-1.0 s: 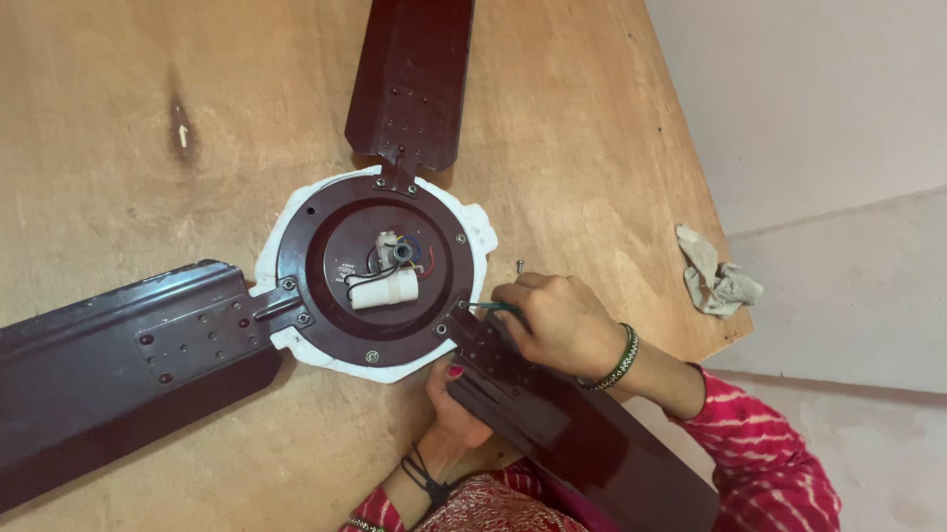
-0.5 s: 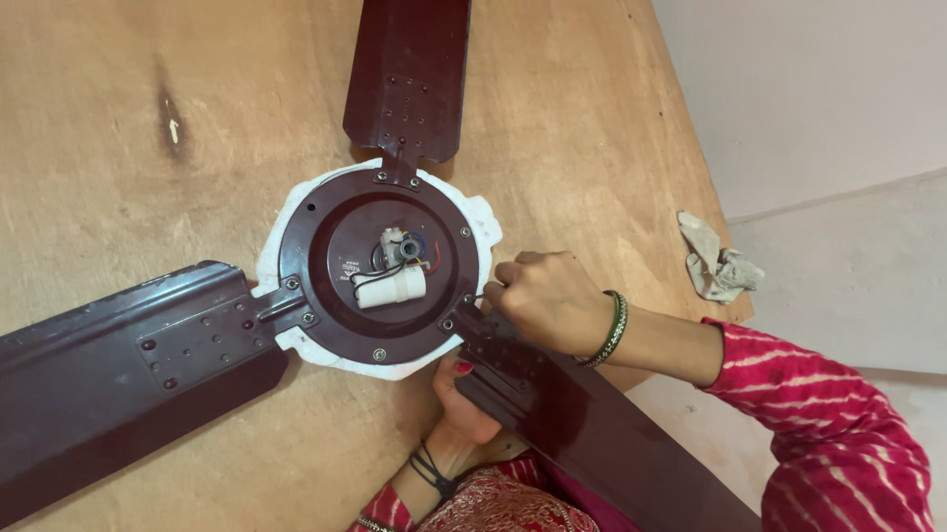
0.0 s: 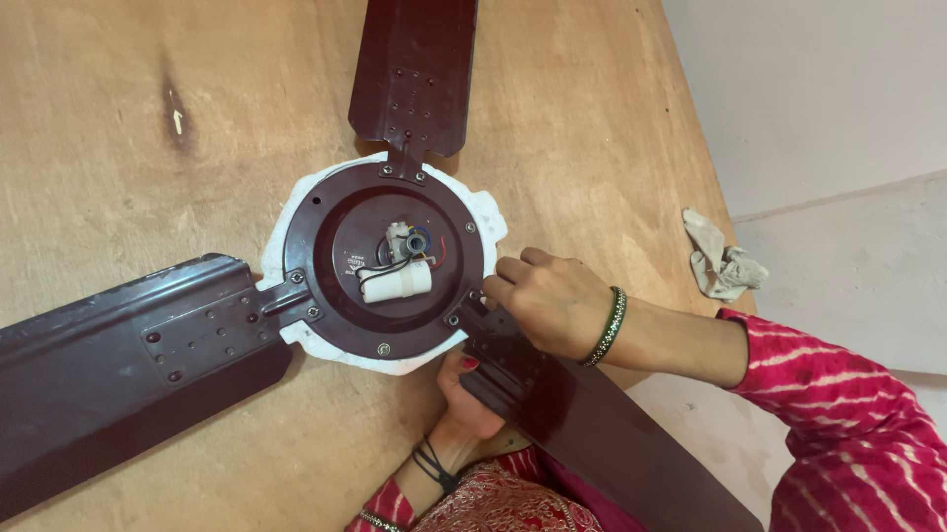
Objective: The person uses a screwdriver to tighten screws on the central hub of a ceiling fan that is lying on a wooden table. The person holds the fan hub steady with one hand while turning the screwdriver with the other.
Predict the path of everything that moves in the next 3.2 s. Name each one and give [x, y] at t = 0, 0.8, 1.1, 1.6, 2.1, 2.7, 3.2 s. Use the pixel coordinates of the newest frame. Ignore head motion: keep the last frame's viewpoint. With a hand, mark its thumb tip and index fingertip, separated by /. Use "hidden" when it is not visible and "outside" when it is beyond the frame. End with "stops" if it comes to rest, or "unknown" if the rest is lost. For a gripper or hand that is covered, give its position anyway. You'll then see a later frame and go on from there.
green-handled screwdriver: [487, 296] [497, 292] [486, 294] [502, 291] [504, 299] [534, 303] [536, 303]
left hand: [471, 355]/[512, 331] [467, 348]/[504, 330] [462, 347]/[506, 330] [465, 352]/[508, 330] [466, 356]/[505, 338] [472, 352]/[508, 333] [446, 426]/[441, 385]
right hand: [517, 307]/[499, 294] [491, 303]/[493, 284] [499, 306]/[495, 292] [509, 305]/[499, 283] [530, 304]/[509, 301] [528, 316]/[542, 274] [530, 310]/[540, 295]

